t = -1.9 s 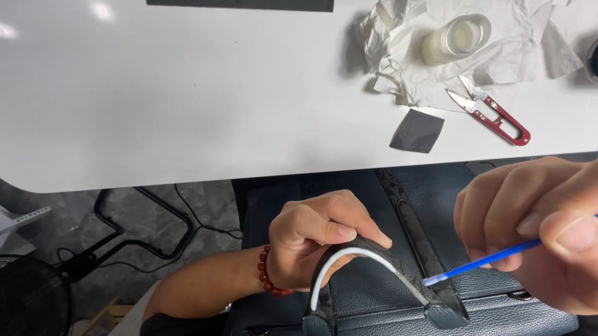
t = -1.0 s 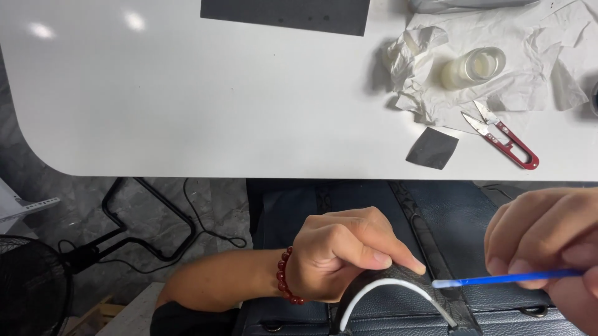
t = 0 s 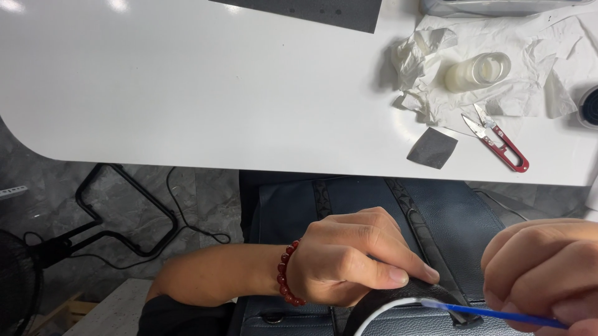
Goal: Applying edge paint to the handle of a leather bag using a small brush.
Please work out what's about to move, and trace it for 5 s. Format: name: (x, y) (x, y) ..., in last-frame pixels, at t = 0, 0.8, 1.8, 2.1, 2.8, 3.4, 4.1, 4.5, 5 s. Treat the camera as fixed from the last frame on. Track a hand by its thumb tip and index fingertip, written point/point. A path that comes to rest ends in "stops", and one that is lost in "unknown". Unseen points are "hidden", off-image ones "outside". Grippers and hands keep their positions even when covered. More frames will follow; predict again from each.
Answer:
right hand: (520, 331)/(547, 318) (547, 315)/(543, 311) (536, 318)/(544, 310) (527, 331)/(541, 314) (530, 326)/(548, 316) (525, 335)/(545, 320) (511, 328)/(551, 316) stops

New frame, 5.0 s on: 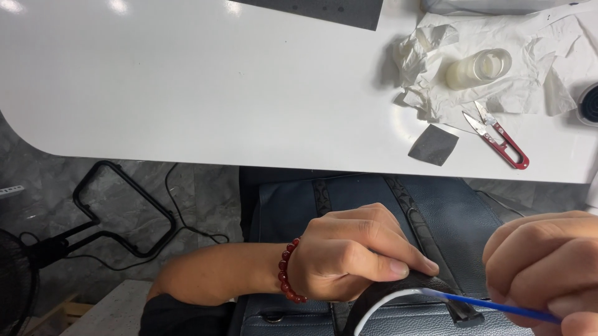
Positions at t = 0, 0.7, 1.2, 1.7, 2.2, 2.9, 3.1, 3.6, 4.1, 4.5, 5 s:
small blue brush: (512, 309) (518, 311) (515, 307) (520, 298) (526, 298) (491, 290) (488, 291) (487, 292) (483, 297) (484, 296) (500, 291)
left hand: (404, 267)/(397, 274) (404, 270)/(396, 275) (403, 268)/(394, 272) (402, 267)/(395, 267) (397, 264)/(392, 265) (401, 266)/(391, 266) (400, 265)/(390, 266) (402, 265)/(390, 264) (401, 264)/(392, 264) stops
right hand: (511, 325)/(542, 315) (513, 331)/(554, 317) (503, 315)/(541, 313) (518, 297)/(539, 299) (528, 294)/(538, 295) (479, 296)/(512, 293) (484, 295)/(510, 291) (493, 297)/(517, 287) (505, 295)/(514, 288) (499, 299)/(514, 294) (488, 293)/(526, 296)

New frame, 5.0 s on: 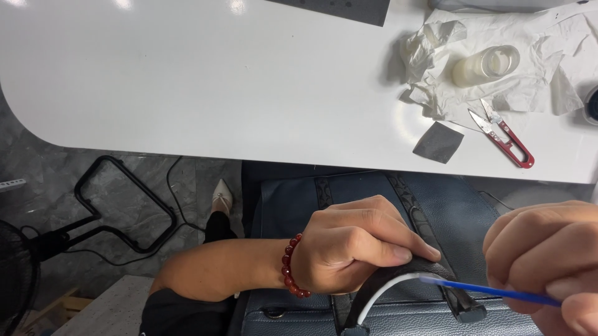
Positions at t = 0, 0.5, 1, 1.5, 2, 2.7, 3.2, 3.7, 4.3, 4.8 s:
small blue brush: (512, 294) (517, 287) (522, 282) (524, 266) (527, 256) (534, 261) (533, 260) (532, 254) (537, 267) (540, 264)
navy leather bag: (395, 262) (395, 259) (399, 259) (402, 259) (408, 258) (409, 258) (410, 255) (412, 253) (413, 259) (416, 258)
left hand: (411, 264)/(400, 259) (406, 258)/(397, 256) (408, 258)/(400, 257) (409, 259)/(399, 254) (410, 261)/(399, 251) (408, 255)/(396, 247) (410, 263)/(397, 245) (408, 265)/(397, 243) (408, 260)/(395, 247) (407, 272)/(395, 248)
right hand: (500, 296)/(540, 299) (498, 284)/(535, 287) (516, 280)/(544, 278) (538, 245)/(538, 257) (561, 229)/(543, 273) (554, 237)/(541, 278) (550, 231)/(539, 277) (556, 227)/(541, 273) (551, 245)/(544, 285) (553, 246)/(539, 286)

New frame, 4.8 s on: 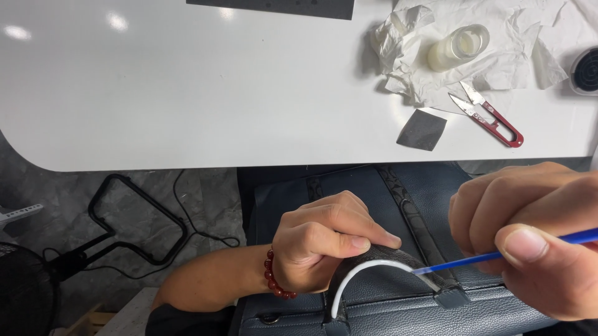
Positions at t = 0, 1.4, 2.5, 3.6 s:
right hand: (509, 234)/(512, 274) (513, 230)/(520, 268) (515, 236)/(513, 274) (524, 229)/(524, 265)

